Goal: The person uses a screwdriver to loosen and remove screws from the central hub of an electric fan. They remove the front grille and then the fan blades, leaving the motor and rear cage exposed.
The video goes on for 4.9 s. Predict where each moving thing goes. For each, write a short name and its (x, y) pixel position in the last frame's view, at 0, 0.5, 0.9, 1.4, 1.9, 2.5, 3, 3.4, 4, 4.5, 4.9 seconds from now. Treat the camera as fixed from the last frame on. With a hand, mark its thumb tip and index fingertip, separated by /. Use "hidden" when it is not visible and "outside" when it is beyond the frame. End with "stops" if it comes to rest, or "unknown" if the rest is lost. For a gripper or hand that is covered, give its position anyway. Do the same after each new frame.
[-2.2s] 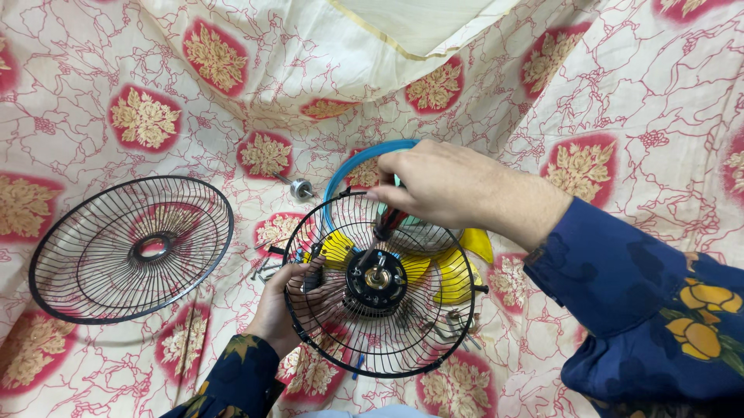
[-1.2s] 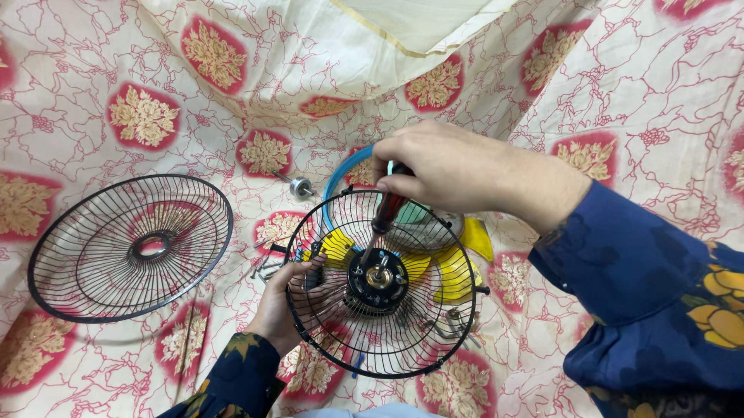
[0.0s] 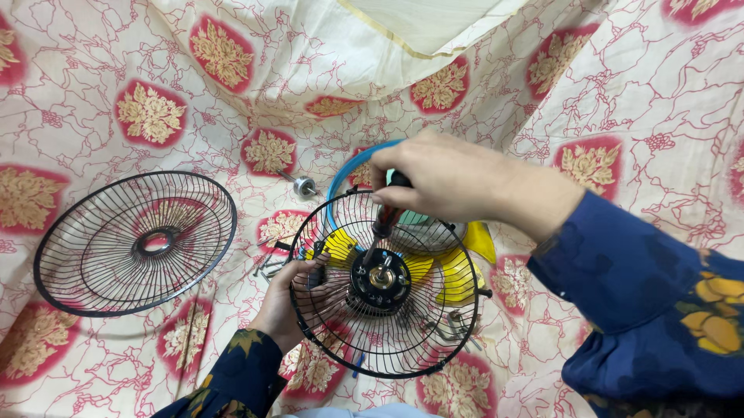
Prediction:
right hand: (379, 202)/(385, 188) (375, 218)/(369, 194) (373, 211)/(371, 174) (378, 217)/(380, 185) (377, 209)/(386, 183) (375, 202)/(389, 180) (383, 202)/(391, 183) (376, 196)/(383, 179) (383, 198)/(399, 188) (385, 191)/(399, 190) (400, 210)/(383, 189)

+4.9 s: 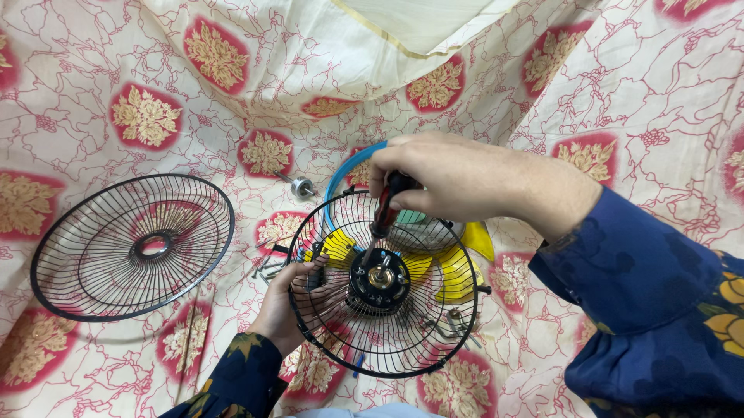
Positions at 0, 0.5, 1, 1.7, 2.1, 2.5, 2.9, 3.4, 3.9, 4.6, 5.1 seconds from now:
red and black handled screwdriver: (385, 214) (384, 217) (385, 217) (387, 219) (391, 219) (378, 218) (380, 224) (380, 227) (377, 226) (396, 236) (374, 243)
left hand: (307, 265)/(332, 270) (306, 267)/(330, 263) (306, 265)/(332, 265) (306, 266)/(333, 263) (306, 268)/(333, 268) (306, 268)/(335, 269) (305, 268)/(332, 266) (306, 270)/(333, 268) (305, 270)/(329, 266) (241, 259)/(279, 277) (272, 271)/(257, 266)
right hand: (397, 212)/(380, 191) (395, 215)/(366, 184) (389, 223)/(364, 184) (391, 236)/(372, 187) (385, 199)/(394, 188) (384, 220)/(366, 194) (367, 207)/(383, 187) (382, 226)/(376, 206) (382, 237)/(355, 197) (422, 239)/(410, 220) (395, 253)/(383, 240)

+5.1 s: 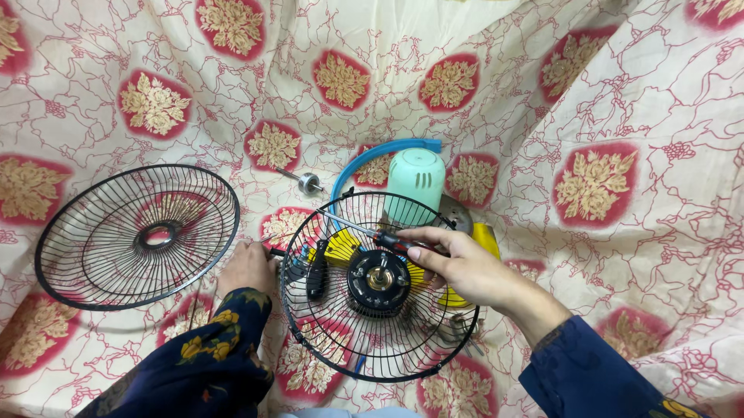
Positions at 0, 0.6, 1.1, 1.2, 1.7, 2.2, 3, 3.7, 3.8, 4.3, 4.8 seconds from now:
red and black handled screwdriver: (389, 242) (384, 245) (381, 250) (379, 250) (375, 253) (374, 255) (374, 257) (374, 260) stops
left hand: (277, 263)/(262, 257) (278, 261)/(265, 251) (273, 260)/(268, 260) (276, 262)/(270, 261) (260, 279)/(246, 251) (276, 280)/(269, 274) (263, 267)/(262, 268) (252, 286)/(240, 274) (260, 281)/(248, 271) (258, 269)/(253, 264) (258, 264)/(253, 266)
right hand: (411, 253)/(398, 239) (406, 258)/(394, 245) (402, 261)/(389, 249) (401, 261)/(388, 249) (398, 265)/(384, 253) stops

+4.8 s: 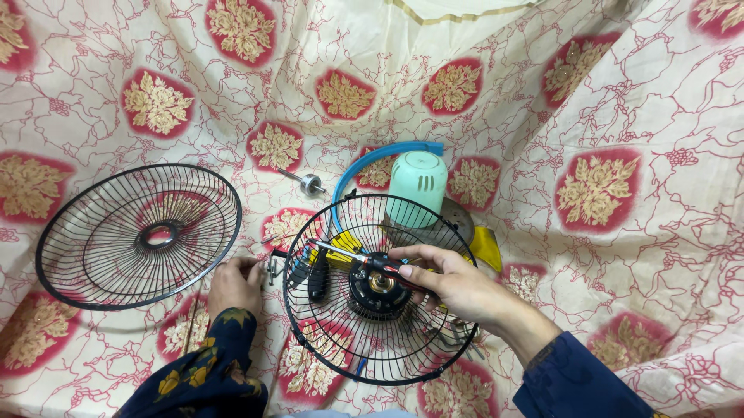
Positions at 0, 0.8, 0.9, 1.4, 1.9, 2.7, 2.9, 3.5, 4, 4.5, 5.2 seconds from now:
red and black handled screwdriver: (381, 265) (428, 248) (429, 251) (429, 262) (423, 266) (420, 267) (418, 266) (422, 266) (419, 268) (418, 271) (417, 265)
small blue and grey metal fan part: (300, 268) (300, 268) (300, 268) (300, 268) (300, 268) (300, 268) (300, 268) (288, 257) (279, 249) (279, 261) (275, 258)
left hand: (260, 262)/(255, 265) (268, 245)/(263, 236) (273, 240)/(269, 229) (342, 272)/(322, 232) (256, 240)/(255, 235) (278, 280)/(275, 267) (284, 262)/(285, 250) (303, 258)/(294, 252) (271, 244)/(275, 240) (267, 253)/(271, 245) (282, 266)/(272, 253)
right hand: (403, 270)/(391, 258) (433, 248)/(422, 254) (432, 258)/(420, 257) (425, 269)/(418, 266) (415, 273)/(413, 274) (411, 273)/(412, 278) (409, 272)/(411, 277) (411, 271)/(412, 277) (410, 274)/(410, 279) (410, 276)/(407, 281) (410, 270)/(408, 270)

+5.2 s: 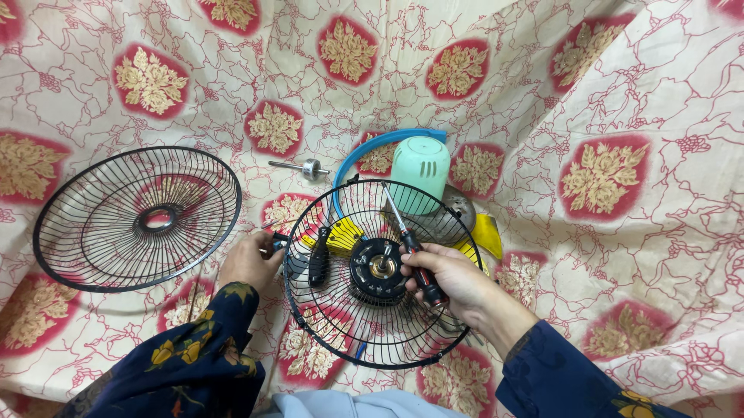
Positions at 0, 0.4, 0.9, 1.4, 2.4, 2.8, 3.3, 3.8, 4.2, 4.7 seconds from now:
red and black handled screwdriver: (415, 252) (421, 203) (404, 206) (406, 210) (392, 209) (395, 204) (383, 199) (384, 191) (391, 189) (390, 192)
left hand: (282, 253)/(271, 241) (265, 230)/(269, 202) (369, 270)/(364, 254) (368, 265)/(366, 256) (367, 263)/(366, 237) (392, 279)/(352, 234) stops
right hand: (408, 257)/(407, 257) (430, 216)/(434, 192) (398, 201)/(416, 174) (397, 208)/(413, 181) (375, 186)/(395, 173) (386, 178)/(386, 155) (365, 168)/(376, 153) (359, 162)/(391, 149) (377, 160)/(375, 146) (380, 161)/(392, 148)

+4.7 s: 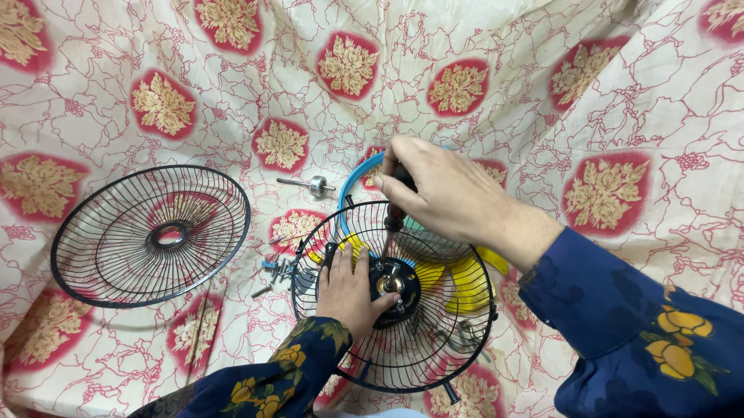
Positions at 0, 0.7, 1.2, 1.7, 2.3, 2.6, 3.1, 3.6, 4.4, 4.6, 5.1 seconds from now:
red and black handled screwdriver: (395, 214) (403, 213) (404, 216) (420, 230) (402, 232) (399, 222) (395, 226) (396, 208) (419, 205) (433, 196) (438, 201)
left hand: (396, 297)/(359, 247) (397, 297)/(359, 246) (400, 297)/(363, 247) (400, 292)/(364, 247) (401, 296)/(367, 248) (398, 299)/(366, 249) (396, 298)/(362, 253) (398, 297)/(364, 249) (394, 301)/(387, 247) (394, 301)/(403, 249) (402, 306)/(416, 247)
right hand: (385, 184)/(397, 170) (394, 189)/(411, 173) (400, 204)/(397, 183) (412, 210)/(428, 186) (398, 219)/(399, 208) (395, 203)/(404, 196) (400, 233)/(392, 208) (387, 216)/(400, 196) (390, 193)/(412, 190) (415, 197)/(432, 180) (422, 206)/(431, 189)

